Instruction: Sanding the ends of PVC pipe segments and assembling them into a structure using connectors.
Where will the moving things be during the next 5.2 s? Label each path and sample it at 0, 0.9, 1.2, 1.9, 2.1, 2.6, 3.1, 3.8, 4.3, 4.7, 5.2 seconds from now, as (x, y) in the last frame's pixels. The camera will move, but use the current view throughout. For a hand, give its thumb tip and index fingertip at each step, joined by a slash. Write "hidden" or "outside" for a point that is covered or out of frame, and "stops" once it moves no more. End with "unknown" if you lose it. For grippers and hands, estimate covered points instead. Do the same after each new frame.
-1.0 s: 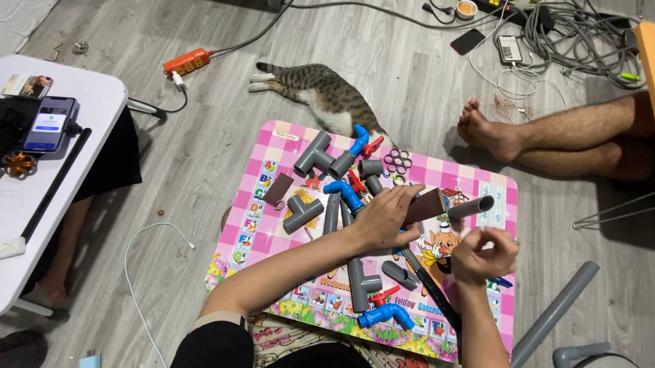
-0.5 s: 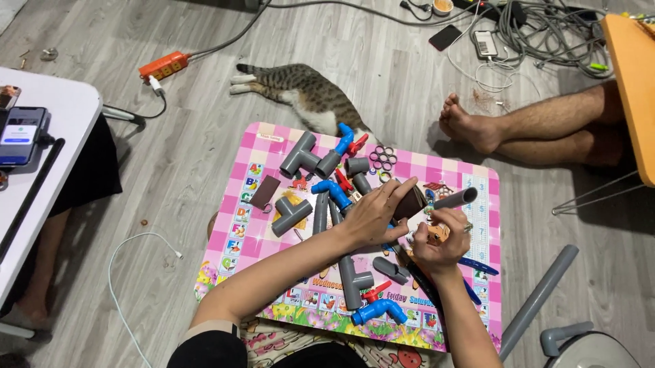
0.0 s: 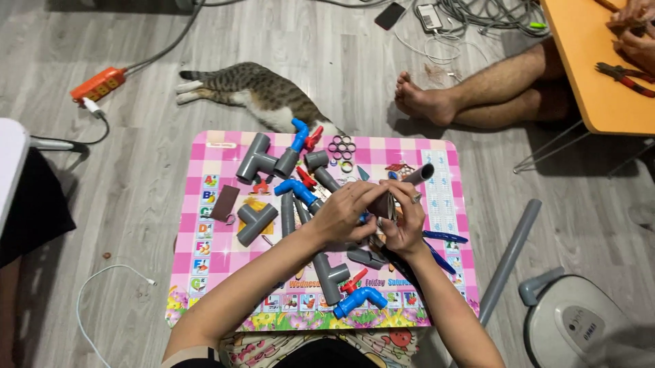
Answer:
left hand: (375, 215)/(390, 183) (376, 217)/(381, 184) (375, 215)/(382, 181) (388, 205)/(400, 184) (388, 203)/(398, 182) (389, 204)/(392, 175) (385, 197)/(392, 173) (387, 190)/(398, 181) (387, 198)/(397, 178) (386, 197)/(395, 177) (379, 197)/(395, 176)
right hand: (383, 221)/(383, 185) (371, 218)/(383, 196) (370, 215)/(379, 196) (387, 207)/(398, 195) (390, 209)/(397, 198) (394, 203)/(395, 190) (396, 197)/(395, 195) (387, 213)/(392, 214) (378, 209)/(390, 211) (378, 205)/(400, 193) (384, 201)/(396, 199)

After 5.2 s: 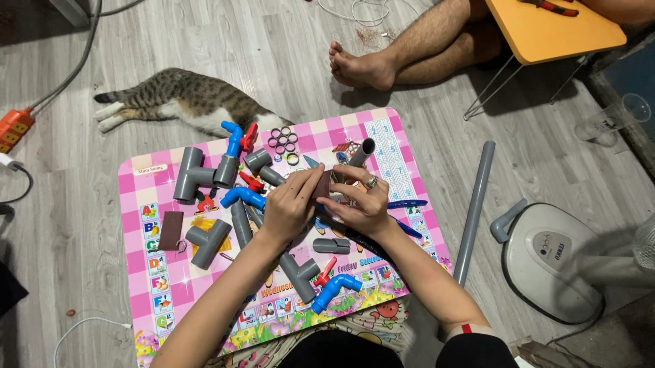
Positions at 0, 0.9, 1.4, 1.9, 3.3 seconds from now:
rolled brown sandpaper sheet: (321, 186) (320, 194) (305, 200) (308, 198) (307, 209)
left hand: (315, 187)/(325, 163) (319, 198)/(316, 176) (314, 189)/(303, 189) (308, 185)/(301, 185) (301, 211)/(298, 202)
right hand: (319, 192)/(329, 187) (315, 208)/(318, 204) (337, 211)/(313, 198) (333, 203)/(306, 201) (315, 209)/(322, 237)

